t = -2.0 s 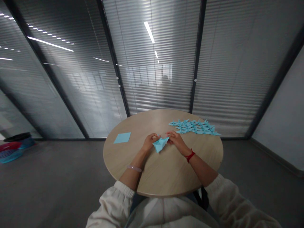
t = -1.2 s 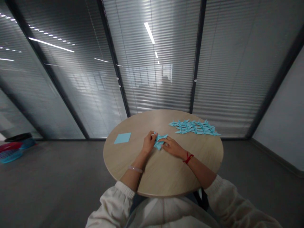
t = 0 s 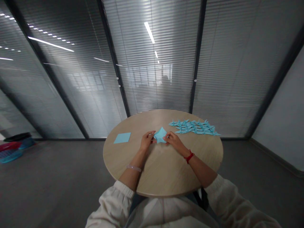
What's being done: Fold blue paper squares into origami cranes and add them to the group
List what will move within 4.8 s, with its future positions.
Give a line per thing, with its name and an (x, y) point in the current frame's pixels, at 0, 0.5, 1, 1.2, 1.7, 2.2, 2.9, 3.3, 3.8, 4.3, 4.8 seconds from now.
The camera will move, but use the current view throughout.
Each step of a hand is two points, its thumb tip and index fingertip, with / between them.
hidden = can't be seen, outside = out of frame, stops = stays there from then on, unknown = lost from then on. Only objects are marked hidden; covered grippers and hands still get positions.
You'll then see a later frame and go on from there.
partly folded blue origami paper: (161, 136) (166, 140) (165, 145) (165, 147) (165, 146) (164, 142) (162, 143) stops
left hand: (155, 133)/(156, 132) (164, 145)/(163, 140) (162, 137)/(163, 141) (164, 140)/(164, 143) (164, 140)/(165, 144) (163, 141)/(161, 139) (160, 137)/(161, 140) (159, 136)/(161, 137) (160, 136)/(162, 138) (161, 136)/(161, 139) (162, 138)/(164, 138)
right hand: (164, 138)/(166, 137) (170, 135)/(171, 131) (165, 138)/(165, 134) (165, 139)/(165, 135) (165, 139)/(166, 138) (166, 140)/(166, 137) (166, 138)/(163, 137) (166, 141)/(162, 140) (165, 141)/(161, 141) (166, 136)/(164, 136) (163, 142)/(165, 145)

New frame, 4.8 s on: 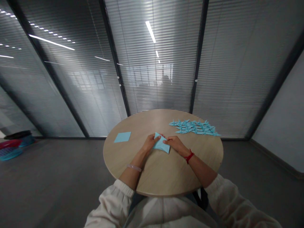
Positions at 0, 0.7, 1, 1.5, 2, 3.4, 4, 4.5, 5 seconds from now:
left hand: (163, 137)/(164, 137) (163, 137)/(161, 139) (161, 135)/(160, 139) (160, 134)/(160, 137) (158, 133)/(159, 137) (163, 140)/(160, 139) (164, 140)/(162, 139) (161, 138)/(160, 137) (158, 136)/(157, 136)

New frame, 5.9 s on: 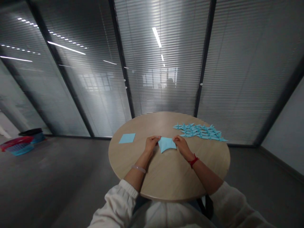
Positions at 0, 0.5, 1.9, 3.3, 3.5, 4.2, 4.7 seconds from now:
partly folded blue origami paper: (167, 144) (168, 144) (164, 139) (170, 136) (170, 137) (171, 141) (170, 141)
left hand: (162, 137)/(161, 139) (161, 136)/(162, 140) (164, 140)/(165, 140) (167, 141)/(165, 141) (166, 140)/(164, 141) (166, 141)/(165, 142) (165, 140)/(160, 132)
right hand: (174, 140)/(173, 141) (176, 138)/(175, 140) (168, 144)/(169, 143) (172, 139)/(174, 139) (172, 139)/(175, 134) (170, 141)/(173, 134) (170, 142)/(172, 141)

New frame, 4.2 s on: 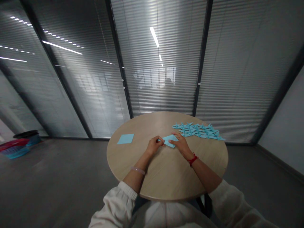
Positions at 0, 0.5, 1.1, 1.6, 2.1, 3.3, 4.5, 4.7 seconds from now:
left hand: (165, 141)/(164, 142) (164, 139)/(159, 132) (160, 136)/(160, 137) (159, 136)/(159, 133) (159, 134)/(162, 137) (163, 136)/(162, 141) (165, 139)/(164, 142) (166, 139)/(164, 143)
right hand: (169, 141)/(171, 134) (169, 142)/(170, 141) stops

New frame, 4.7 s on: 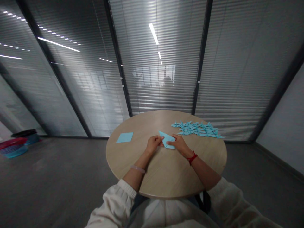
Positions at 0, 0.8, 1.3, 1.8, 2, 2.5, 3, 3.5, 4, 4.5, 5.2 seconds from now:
partly folded blue origami paper: (168, 140) (167, 140) (168, 140) (168, 140) (168, 140) (168, 141) (166, 147) (163, 148) (163, 142) (164, 142) (170, 143)
left hand: (165, 137)/(163, 142) (165, 138)/(163, 143) (166, 139)/(165, 142) (166, 139)/(165, 143) (166, 140)/(165, 143) (165, 138)/(164, 143) (165, 138)/(163, 143) (162, 135)/(161, 141) (157, 131)/(158, 137) (158, 132)/(158, 137) (168, 143)/(165, 141)
right hand: (167, 143)/(168, 141) (166, 142)/(166, 141) (166, 142)/(166, 141) (166, 142)/(166, 140) (167, 141)/(166, 139) (166, 142)/(166, 142) (164, 148)/(162, 147) (163, 152)/(162, 151) (164, 148)/(162, 138) (166, 141)/(164, 137) (169, 137)/(170, 139)

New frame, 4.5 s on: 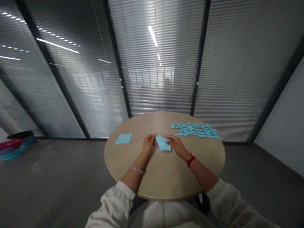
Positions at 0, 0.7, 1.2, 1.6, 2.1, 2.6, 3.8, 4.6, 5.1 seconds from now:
partly folded blue origami paper: (163, 143) (169, 144) (163, 140) (160, 134) (161, 134) (161, 135) (160, 144) (163, 147) (162, 144)
left hand: (157, 134)/(157, 138) (167, 144)/(164, 142) (163, 138)/(160, 140) (158, 135)/(156, 135) (160, 136)/(156, 136) (161, 139)/(157, 134) (162, 142)/(161, 141) (164, 144)/(163, 144) (161, 141)/(161, 141)

